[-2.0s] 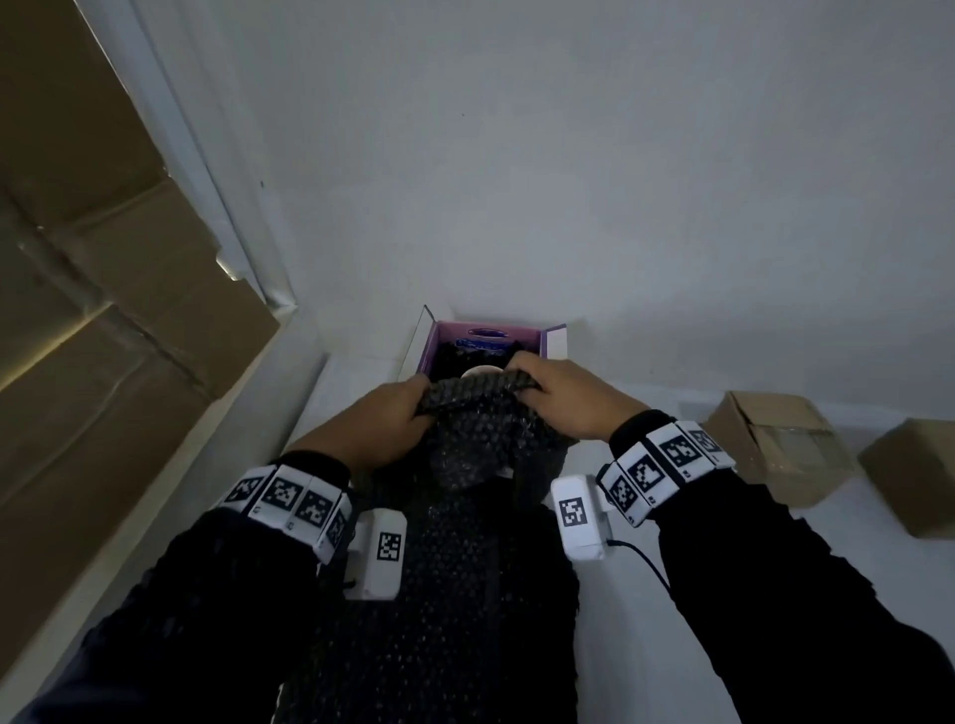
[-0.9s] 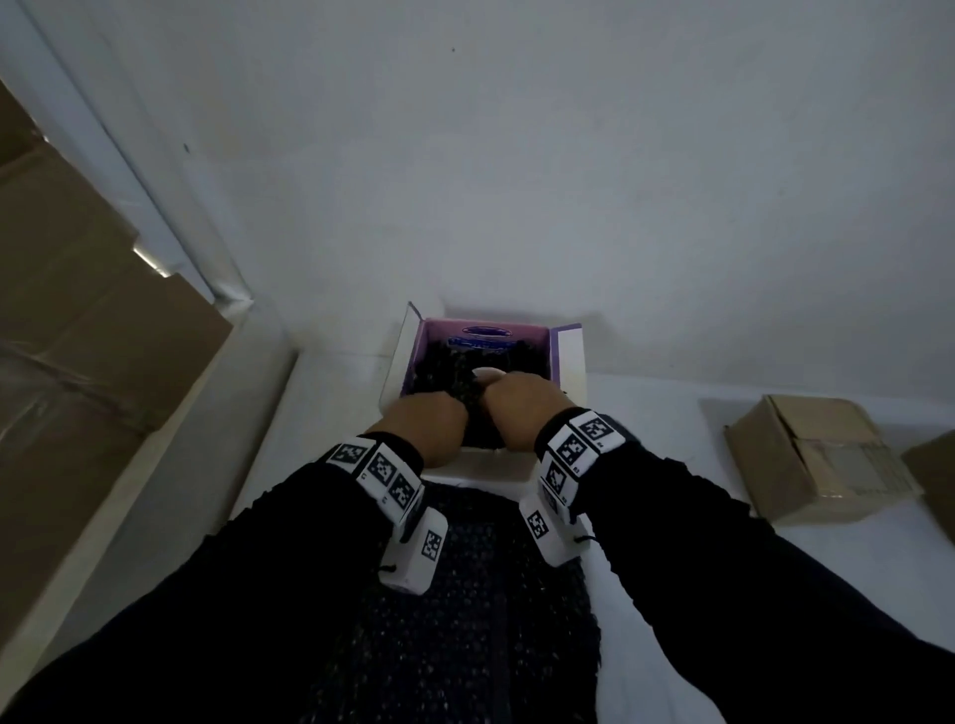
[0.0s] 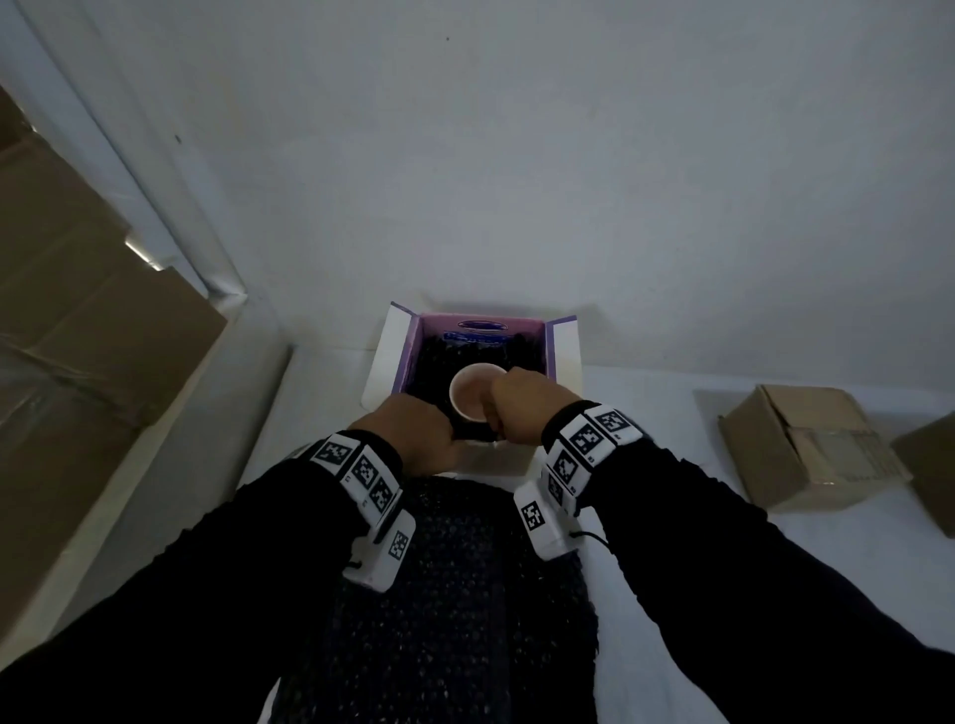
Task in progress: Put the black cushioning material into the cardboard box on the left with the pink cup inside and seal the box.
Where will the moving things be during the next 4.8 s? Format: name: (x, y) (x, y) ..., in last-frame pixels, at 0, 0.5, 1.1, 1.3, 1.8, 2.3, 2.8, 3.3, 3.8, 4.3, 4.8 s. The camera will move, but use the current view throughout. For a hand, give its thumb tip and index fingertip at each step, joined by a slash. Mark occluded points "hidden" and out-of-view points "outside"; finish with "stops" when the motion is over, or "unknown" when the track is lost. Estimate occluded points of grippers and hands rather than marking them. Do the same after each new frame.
small black bubble wrap sheet: (466, 425) (465, 426) (439, 425) (439, 425) (439, 425) (439, 425) hidden hidden hidden hidden hidden
black bubble wrap sheet: (455, 597) (455, 597) (455, 597) (455, 597) (432, 619) (428, 577) (461, 470) (474, 456) (462, 357) (490, 355) (472, 403)
left hand: (470, 442)/(427, 451) (438, 429)/(420, 442) (413, 504)/(430, 463) (374, 591)/(388, 518) (367, 612)/(334, 561) (370, 581)/(349, 560) (411, 521)/(373, 504) (396, 457)/(407, 435) (393, 307)/(396, 272) (453, 327)/(467, 296) (441, 414)/(464, 401)
right hand: (505, 417)/(494, 412) (490, 409)/(522, 430) (446, 545)/(443, 502) (457, 584)/(452, 546) (443, 579)/(449, 507) (461, 524)/(456, 511) (497, 445)/(507, 399) (545, 434)/(517, 419) (533, 363)/(536, 328) (521, 327)/(535, 313) (506, 421)/(492, 409)

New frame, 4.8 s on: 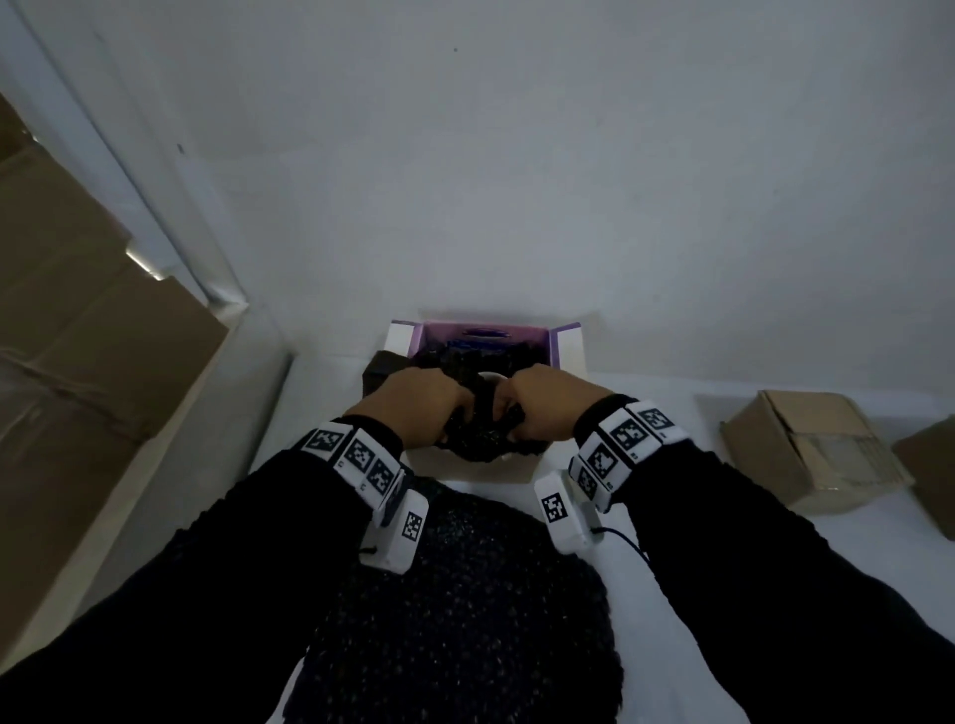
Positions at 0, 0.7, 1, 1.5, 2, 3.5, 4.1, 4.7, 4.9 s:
black bubble wrap sheet: (475, 411) (469, 423) (476, 424) (472, 429) (472, 432) (453, 458) (453, 458) hidden hidden
large black bubble wrap sheet: (463, 612) (463, 612) (463, 612) (463, 612) (463, 612) (463, 612) (494, 606) (511, 334) (524, 328)
left hand: (446, 422)/(468, 409) (439, 415)/(433, 393) (440, 399)/(427, 409) (445, 429)/(432, 382) (438, 432)/(422, 404) (454, 621)/(455, 603) (433, 572)/(409, 535) (396, 276)/(411, 224) (412, 295)/(429, 245)
right hand: (512, 430)/(496, 417) (511, 407)/(490, 393) (526, 412)/(522, 423) (497, 431)/(488, 429) (510, 417)/(534, 426) (523, 580)/(538, 526) (498, 515)/(490, 488) (646, 246)/(664, 233) (680, 271)/(678, 245)

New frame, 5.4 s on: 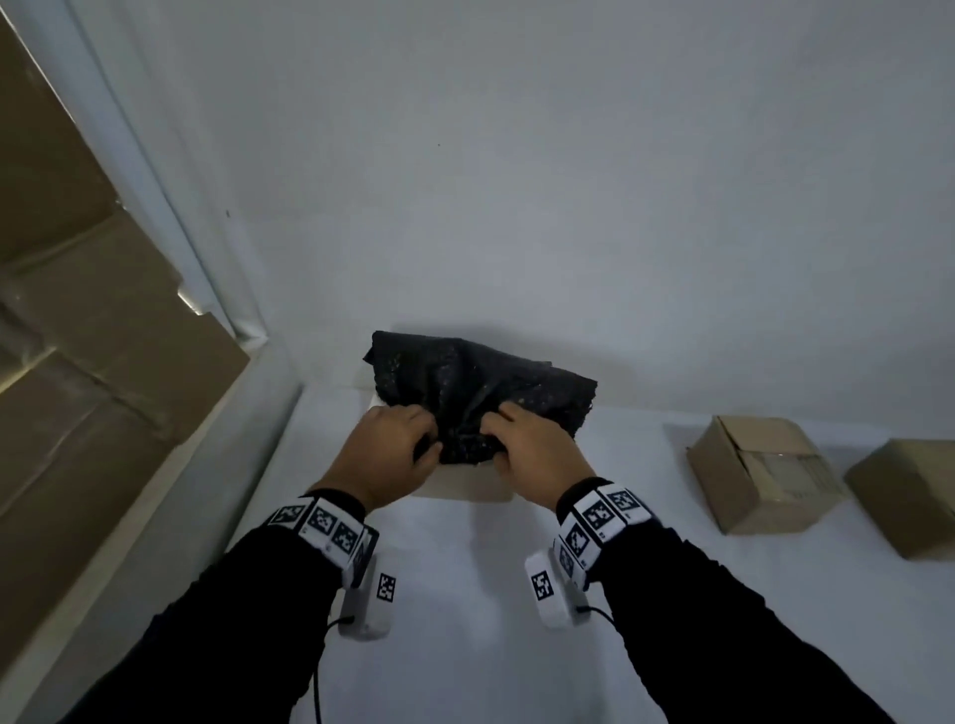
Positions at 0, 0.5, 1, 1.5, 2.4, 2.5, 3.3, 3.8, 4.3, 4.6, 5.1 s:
large black bubble wrap sheet: (477, 391) (473, 403) (472, 408) (450, 413) (452, 410) (451, 405) (461, 414) (466, 420) (458, 425) (459, 420) (472, 415)
left hand: (438, 447)/(432, 442) (437, 448)/(434, 449) (449, 410)/(413, 355) (399, 372)/(388, 371) (428, 373)/(423, 382) (426, 385)/(422, 380) (422, 391)/(433, 363) (434, 401)/(426, 406) (431, 404)/(436, 385) (441, 396)/(445, 393) (474, 451)/(448, 395)
right hand: (500, 453)/(487, 438) (467, 452)/(482, 467) (537, 352)/(549, 399) (479, 419)/(482, 381) (451, 416)/(473, 398) (455, 422)/(465, 410) (475, 396)/(478, 376) (490, 383)/(494, 375) (458, 402)/(474, 385) (461, 385)/(479, 388) (477, 447)/(502, 419)

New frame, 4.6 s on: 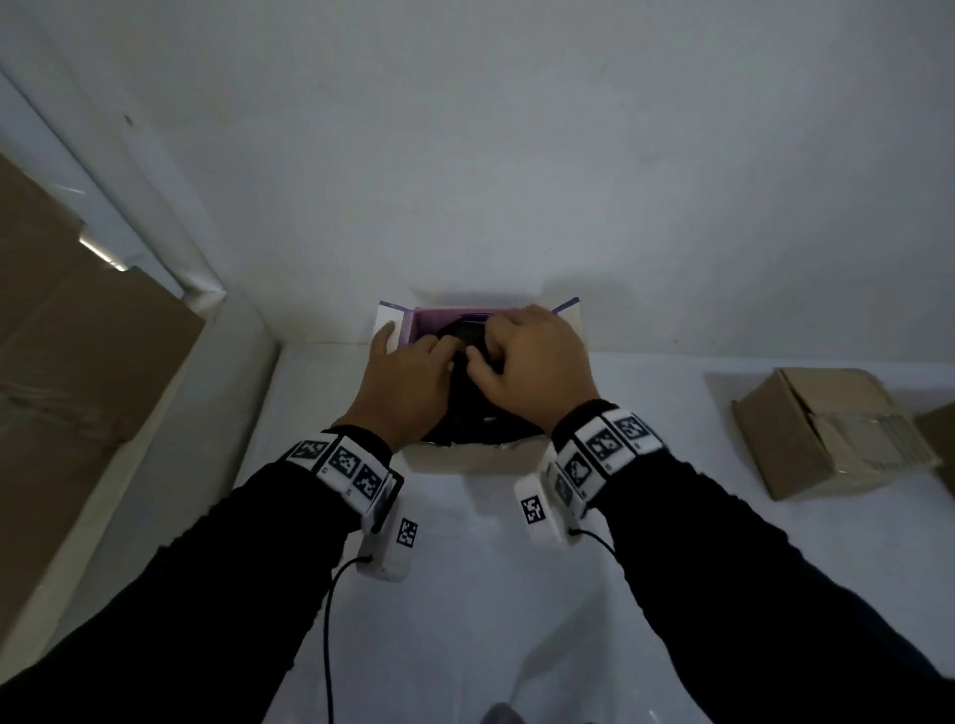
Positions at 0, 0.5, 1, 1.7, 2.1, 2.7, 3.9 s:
large black bubble wrap sheet: (470, 385) (486, 380) (490, 373) (475, 380) (474, 375) (484, 380) (475, 387)
left hand: (450, 365)/(454, 358) (493, 430)/(457, 358) (477, 421)/(468, 348) (463, 427)/(440, 440) (470, 429)/(455, 434) (446, 404)/(456, 347) (454, 388)/(458, 359)
right hand: (476, 353)/(499, 356) (498, 425)/(526, 390) (515, 415)/(545, 431) (552, 381)/(541, 382) (500, 402)/(537, 401) (539, 349)/(533, 317) (497, 366)/(494, 348)

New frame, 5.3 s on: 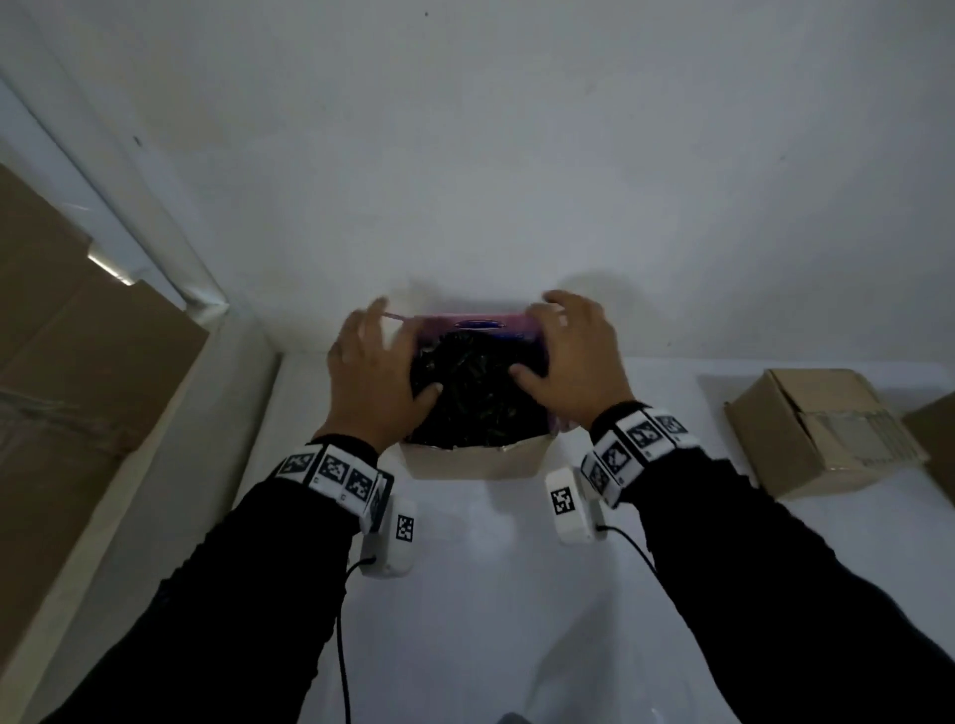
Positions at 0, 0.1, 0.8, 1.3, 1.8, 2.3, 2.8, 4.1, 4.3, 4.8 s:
cardboard box with purple lining: (479, 397) (477, 397) (481, 433) (479, 467) (484, 464) (512, 499) (511, 497) (512, 513) stops
left hand: (437, 390)/(408, 333) (417, 370)/(359, 341) (416, 416)/(417, 377) (403, 475)/(402, 433) (414, 477)/(404, 445) (440, 473)/(435, 409) (447, 484)/(426, 418) (442, 541)/(429, 541) (494, 568)/(461, 538) (496, 593)/(500, 578)
right hand: (515, 370)/(532, 311) (549, 357)/(588, 315) (546, 381)/(565, 382) (538, 410)/(531, 403) (545, 423)/(525, 383) (535, 512)/(563, 512) (514, 542)/(538, 557) (602, 523)/(598, 516) (613, 509)/(611, 512) (605, 506)/(608, 510)

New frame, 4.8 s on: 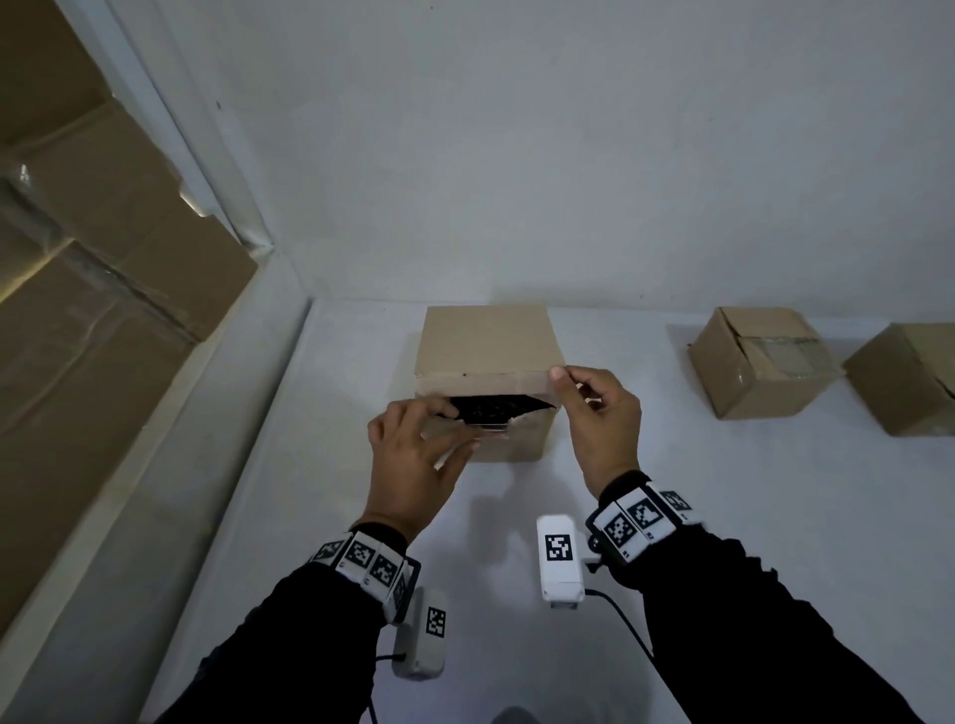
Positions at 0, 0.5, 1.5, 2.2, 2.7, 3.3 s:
left hand: (473, 441)/(476, 430) (466, 448)/(467, 440) (435, 409)/(433, 405) (474, 432)/(464, 415) (476, 426)/(464, 414) (470, 403)/(444, 355)
right hand: (557, 372)/(558, 372) (555, 400)/(561, 394) (551, 399)/(551, 397) (499, 429)/(500, 415) (500, 428)/(502, 418) (504, 417)/(522, 377)

